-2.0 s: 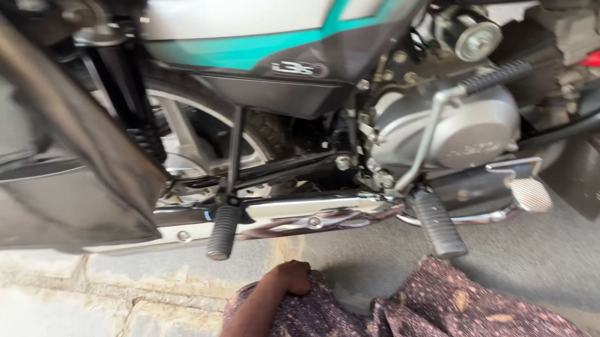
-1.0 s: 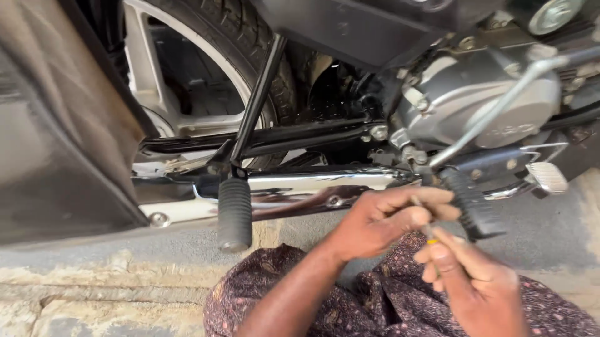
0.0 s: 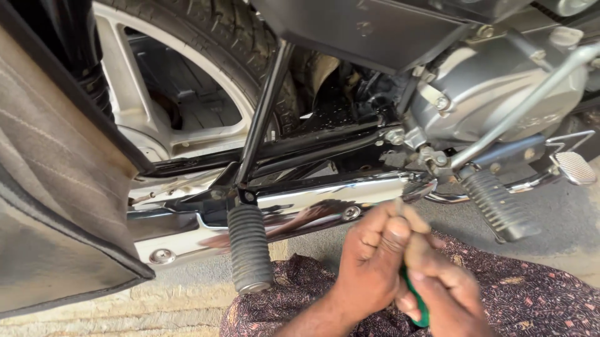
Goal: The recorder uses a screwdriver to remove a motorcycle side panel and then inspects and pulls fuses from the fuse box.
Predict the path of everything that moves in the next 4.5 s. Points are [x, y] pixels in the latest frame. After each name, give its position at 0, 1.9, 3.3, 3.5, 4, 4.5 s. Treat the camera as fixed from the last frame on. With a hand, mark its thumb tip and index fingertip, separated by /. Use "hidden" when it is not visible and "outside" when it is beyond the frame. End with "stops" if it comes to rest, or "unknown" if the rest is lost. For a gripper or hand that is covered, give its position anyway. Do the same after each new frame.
green-handled screwdriver: [409, 279] outside [492, 289] [490, 293] [501, 307] [481, 310]
left hand: [408, 227]/[430, 232] [485, 311]/[514, 294] [405, 270]/[427, 252] [401, 276]/[438, 254] [410, 294]/[448, 271] [437, 302]/[459, 293]

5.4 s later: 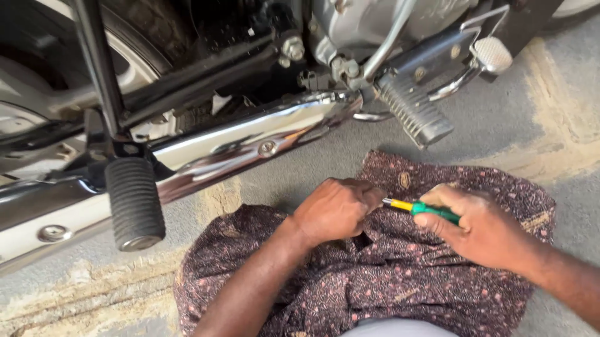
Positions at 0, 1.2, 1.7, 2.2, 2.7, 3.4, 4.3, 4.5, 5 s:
green-handled screwdriver: [417, 208] [380, 30] [374, 23] outside outside [409, 12] [362, 6] [337, 19] outside
left hand: [358, 213]/[380, 190] outside outside [339, 31]/[345, 7] [361, 90]/[367, 62] [368, 8]/outside [334, 28]/outside [332, 34]/outside [342, 26]/outside
right hand: [420, 221]/[417, 209] [396, 27]/[372, 3] [388, 10]/outside outside [396, 19]/[410, 10] [364, 37]/outside [342, 85]/[371, 47] [338, 108]/[355, 70] [335, 111]/[329, 82]

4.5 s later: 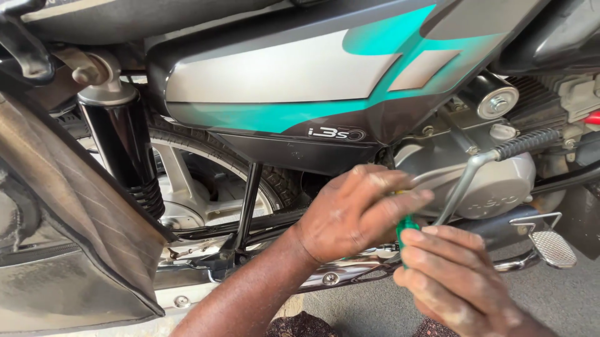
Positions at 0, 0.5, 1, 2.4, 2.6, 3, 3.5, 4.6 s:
green-handled screwdriver: [406, 225] [404, 205] [406, 196] [409, 219] [409, 202] [411, 222] stops
left hand: [402, 226]/[426, 197] [409, 229]/[431, 193] [407, 233]/[432, 193] [407, 223]/[411, 194] [413, 234]/[430, 195] [417, 236]/[428, 197] [418, 228]/[420, 200] [399, 201]/[410, 174]
right hand: [398, 279]/[408, 276] [395, 281]/[389, 275] [394, 275]/[395, 267] [389, 282]/[389, 282] [394, 280]/[393, 268] [389, 290]/[383, 278] [390, 287]/[388, 283] [396, 272]/[407, 281]

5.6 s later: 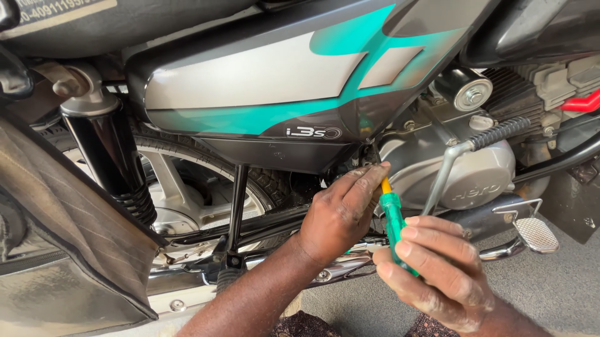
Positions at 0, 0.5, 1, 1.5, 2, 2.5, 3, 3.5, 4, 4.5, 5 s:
green-handled screwdriver: [390, 202] [393, 201] [428, 193] [501, 219] [475, 207] [462, 203] [433, 231] [403, 219] [385, 212] [386, 235] [379, 233]
black, silver and teal motorcycle side panel: [311, 82] [311, 82] [311, 82] [311, 82] [311, 82] [311, 82] [311, 82] [311, 82] [345, 81] [339, 76] [340, 77]
left hand: [376, 194]/[383, 166] [378, 185]/[375, 154] [361, 174]/[368, 138] [380, 161]/[383, 145] [383, 166]/[382, 151] [391, 190]/[384, 177] [388, 218]/[406, 222] [417, 230]/[402, 222] [400, 216]/[377, 209] [400, 242]/[382, 228] [400, 238]/[379, 228]
right hand: [373, 255]/[380, 265] [377, 251]/[383, 262] [453, 224]/[481, 221] [489, 222]/[491, 197] [467, 202]/[468, 182] [456, 197]/[457, 180] [434, 195]/[428, 180] [446, 185]/[438, 173] outside outside outside

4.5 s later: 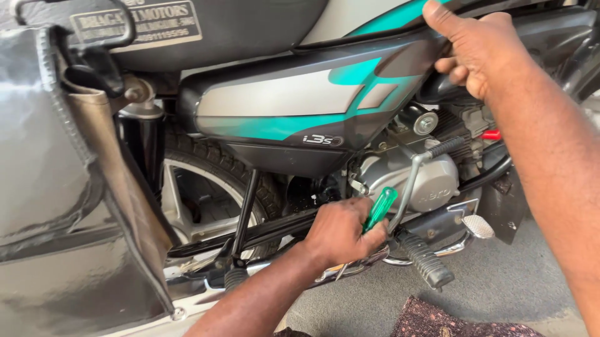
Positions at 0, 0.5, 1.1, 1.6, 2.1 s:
green-handled screwdriver: [372, 223] [368, 218] [440, 6] outside [299, 234]
black, silver and teal motorcycle side panel: [326, 101] [327, 102] [311, 90] [361, 86] [340, 108]
left hand: [384, 226]/[368, 220] [384, 219]/[367, 215] [446, 19]/[421, 11] outside [316, 246]/[321, 239]
right hand: [432, 5]/[446, 33] [440, 14]/[447, 34] outside/[475, 18] outside/[494, 7] [449, 58]/[477, 30]

